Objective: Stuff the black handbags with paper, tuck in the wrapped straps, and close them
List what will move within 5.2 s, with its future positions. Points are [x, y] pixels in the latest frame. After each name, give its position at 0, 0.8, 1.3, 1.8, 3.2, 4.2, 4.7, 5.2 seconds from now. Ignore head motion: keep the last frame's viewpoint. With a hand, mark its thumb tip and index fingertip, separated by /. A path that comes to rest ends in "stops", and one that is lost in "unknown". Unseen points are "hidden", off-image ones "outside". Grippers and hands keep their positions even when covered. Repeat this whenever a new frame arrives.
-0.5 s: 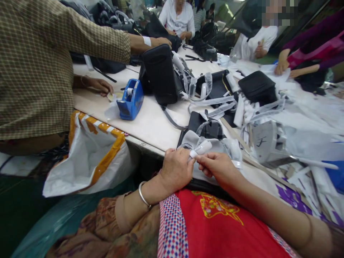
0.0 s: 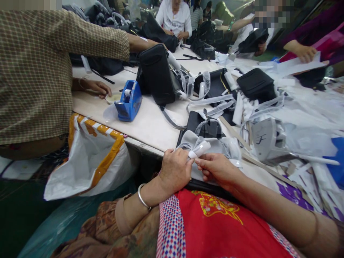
black handbag: [207, 150] [207, 150] [207, 150] [211, 160] [214, 163] [213, 155] [229, 157] [222, 160]
left hand: [192, 161]/[190, 161] [193, 158]/[195, 159] [195, 156]/[195, 159] [193, 155]/[192, 151] [202, 149]/[195, 155] [280, 125]/[273, 123] [209, 145]/[202, 146] [230, 134]/[227, 134]
right hand: [192, 160]/[199, 166] [193, 158]/[199, 167] [197, 163]/[195, 166] [240, 158]/[239, 147] [247, 162]/[235, 153] [273, 160]/[246, 156] [272, 148]/[251, 146] [255, 154]/[240, 153]

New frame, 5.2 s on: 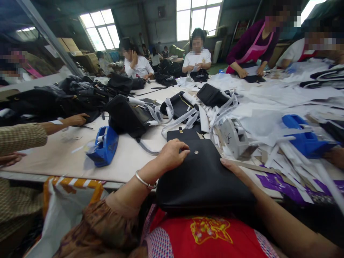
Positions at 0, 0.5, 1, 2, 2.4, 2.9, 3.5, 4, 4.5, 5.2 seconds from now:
black handbag: [200, 173] [199, 173] [199, 172] [198, 171] [199, 174] [200, 177] [189, 186] [185, 187] [186, 187] [190, 183]
left hand: [189, 151]/[189, 150] [198, 155]/[198, 154] [198, 150]/[196, 153] [153, 157]/[152, 158] [137, 182]/[134, 181] [178, 192]/[174, 187] [163, 200]/[161, 189] [179, 208]/[171, 207] [171, 202]/[172, 207] [174, 196]/[173, 198]

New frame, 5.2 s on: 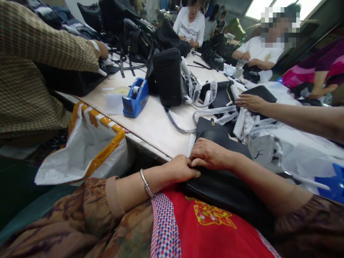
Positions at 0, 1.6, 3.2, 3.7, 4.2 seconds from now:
black handbag: [223, 174] [232, 174] [218, 152] [209, 136] [218, 140]
left hand: [198, 176]/[194, 176] [232, 138]/[229, 141] [226, 154]/[222, 141] unknown

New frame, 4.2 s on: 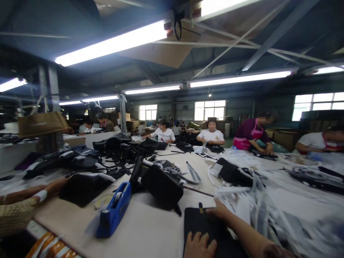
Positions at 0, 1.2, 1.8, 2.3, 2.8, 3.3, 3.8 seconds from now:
black handbag: [210, 239] outside stops
white tissue paper sheet: hidden [338, 252] [326, 228] [235, 236] [223, 236] [213, 234] [209, 236]
left hand: [219, 255]/[217, 242] [223, 255]/[218, 236] outside/[220, 238] [217, 245]/[217, 226] [195, 223]/[205, 225] [205, 231]/[207, 225] [197, 225]/[199, 220]

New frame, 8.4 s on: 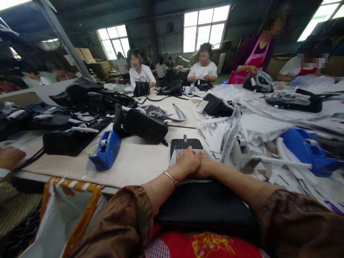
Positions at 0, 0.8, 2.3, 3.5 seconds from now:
white tissue paper sheet: [189, 163] [196, 166] stops
white rolled paper stick: hidden hidden [206, 109] [189, 154]
left hand: [201, 152]/[193, 149] [196, 168]/[193, 156] [195, 168]/[192, 156] [196, 169]/[185, 153]

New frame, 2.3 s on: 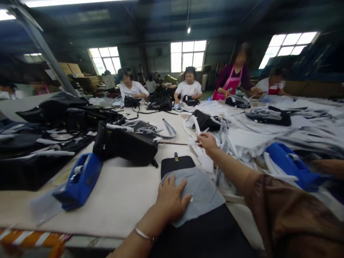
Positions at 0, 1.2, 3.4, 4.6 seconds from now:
white rolled paper stick: [197, 127] [183, 178] [187, 180] [189, 178]
left hand: [191, 197]/[186, 181] [192, 199]/[178, 178] [193, 199]/[185, 182] [188, 200]/[184, 179]
right hand: [196, 136]/[197, 135] [197, 176]/[191, 177] unknown

